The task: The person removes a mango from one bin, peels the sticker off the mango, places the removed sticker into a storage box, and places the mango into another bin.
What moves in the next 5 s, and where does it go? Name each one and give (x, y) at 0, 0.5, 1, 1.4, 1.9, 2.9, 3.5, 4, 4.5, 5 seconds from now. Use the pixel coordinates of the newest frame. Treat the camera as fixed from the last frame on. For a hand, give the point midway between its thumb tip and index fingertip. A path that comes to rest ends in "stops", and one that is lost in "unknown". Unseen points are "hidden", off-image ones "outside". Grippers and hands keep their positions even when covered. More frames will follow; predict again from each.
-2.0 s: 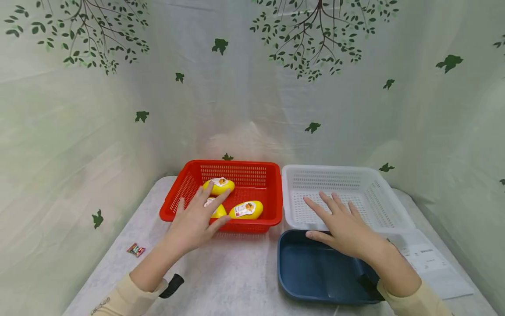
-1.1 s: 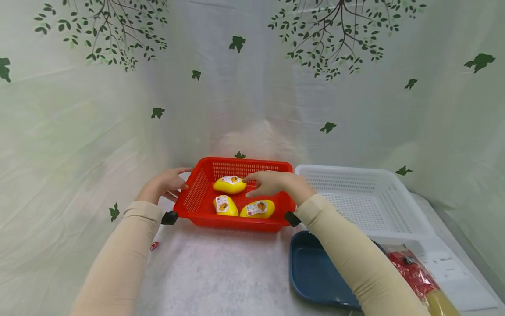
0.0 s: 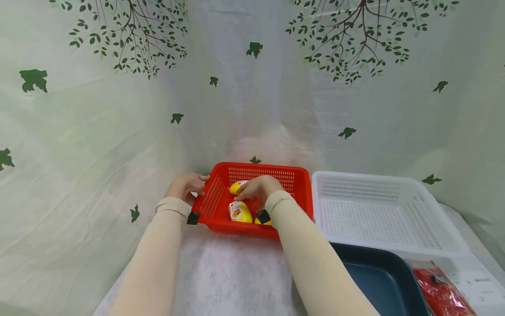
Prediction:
yellow mango: (241, 212) (243, 212) (240, 213) (242, 211) (247, 207) (250, 205) (251, 206) (254, 208) (250, 221) (248, 241)
white fruit sticker: (236, 211) (241, 209) (236, 210) (238, 207) (243, 200) (248, 199) (250, 202) (255, 208) (252, 225) (248, 246)
left hand: (200, 185) (201, 185) (202, 185) (202, 186) (201, 186) (200, 187) (196, 191) (193, 197) stops
right hand: (229, 197) (230, 200) (227, 204) (229, 202) (234, 195) (241, 192) (245, 194) (252, 200) (248, 218) (244, 236)

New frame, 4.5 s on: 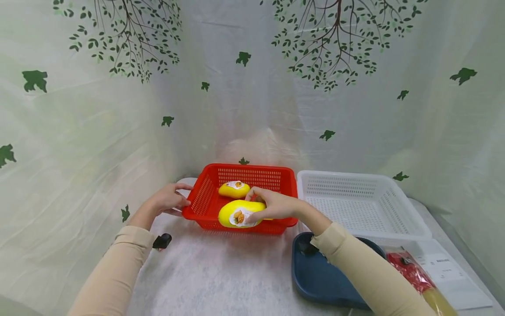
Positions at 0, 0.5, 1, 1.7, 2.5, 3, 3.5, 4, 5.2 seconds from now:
yellow mango: (241, 214) (240, 232) (241, 251) (244, 267) stops
white fruit sticker: (243, 218) (240, 237) (240, 253) (241, 263) (237, 263) (240, 262) (244, 261) (244, 261) (244, 265)
left hand: (185, 196) (184, 196) (185, 196) (186, 195) (185, 196) (181, 197) (188, 231) (220, 252) (232, 250)
right hand: (240, 212) (236, 228) (239, 251) (235, 260) (231, 259) (238, 253) (246, 250) (236, 256) (236, 255)

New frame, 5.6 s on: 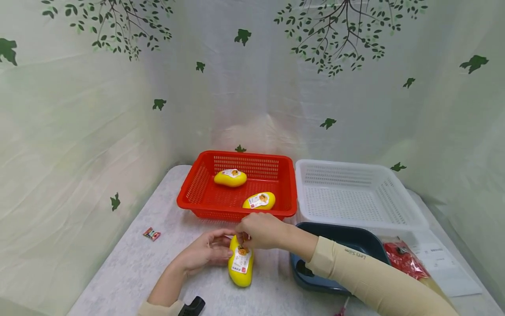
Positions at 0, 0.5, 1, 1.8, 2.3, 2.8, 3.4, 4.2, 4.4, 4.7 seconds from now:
white fruit sticker: (241, 259) (242, 261) (242, 262) (241, 263) (241, 262) (240, 263) (239, 265) (243, 267) stops
right hand: (234, 247) (234, 247) (235, 248) (236, 253) (236, 250) (235, 251) (236, 255) (243, 260) (244, 262) (246, 265)

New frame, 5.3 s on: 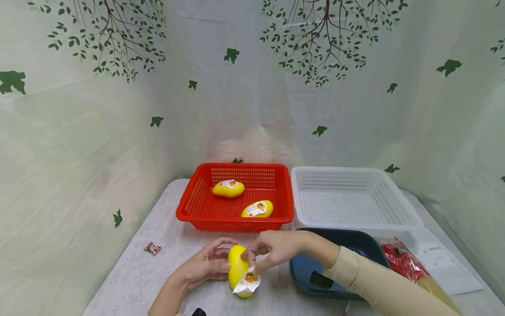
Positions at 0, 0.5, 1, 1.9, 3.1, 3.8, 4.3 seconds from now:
white fruit sticker: (248, 282) (280, 256) (305, 256) (312, 264) stops
right hand: (249, 269) (278, 253) (303, 254) (308, 260) (311, 254) (341, 204) (379, 192)

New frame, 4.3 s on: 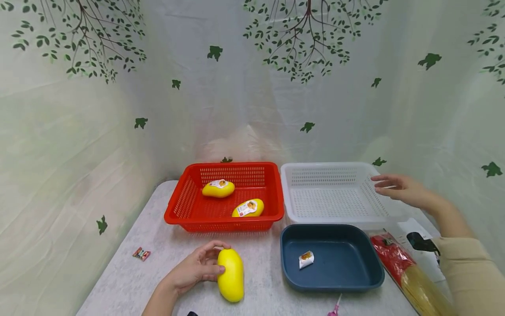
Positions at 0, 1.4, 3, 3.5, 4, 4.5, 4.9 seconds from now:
yellow mango: (230, 275) (228, 251) (303, 165) (312, 184) (307, 196) (307, 201) (308, 204)
left hand: (222, 257) (224, 235) (295, 156) (305, 175) (302, 185) (301, 190) (302, 193)
right hand: (366, 186) (385, 190) stops

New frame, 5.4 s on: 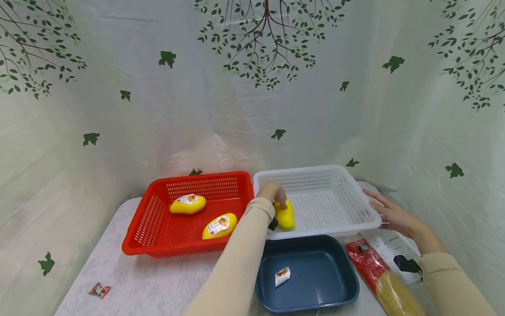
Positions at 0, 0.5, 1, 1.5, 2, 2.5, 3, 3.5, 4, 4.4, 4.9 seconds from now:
left hand: (276, 204) (278, 201) (274, 194) (263, 187) (224, 178) (168, 184) (134, 204) (126, 221) stops
right hand: (358, 196) (358, 196) (358, 197) (357, 197) (346, 187) (310, 179) (259, 186) (216, 201) (199, 212) (203, 218) (201, 217)

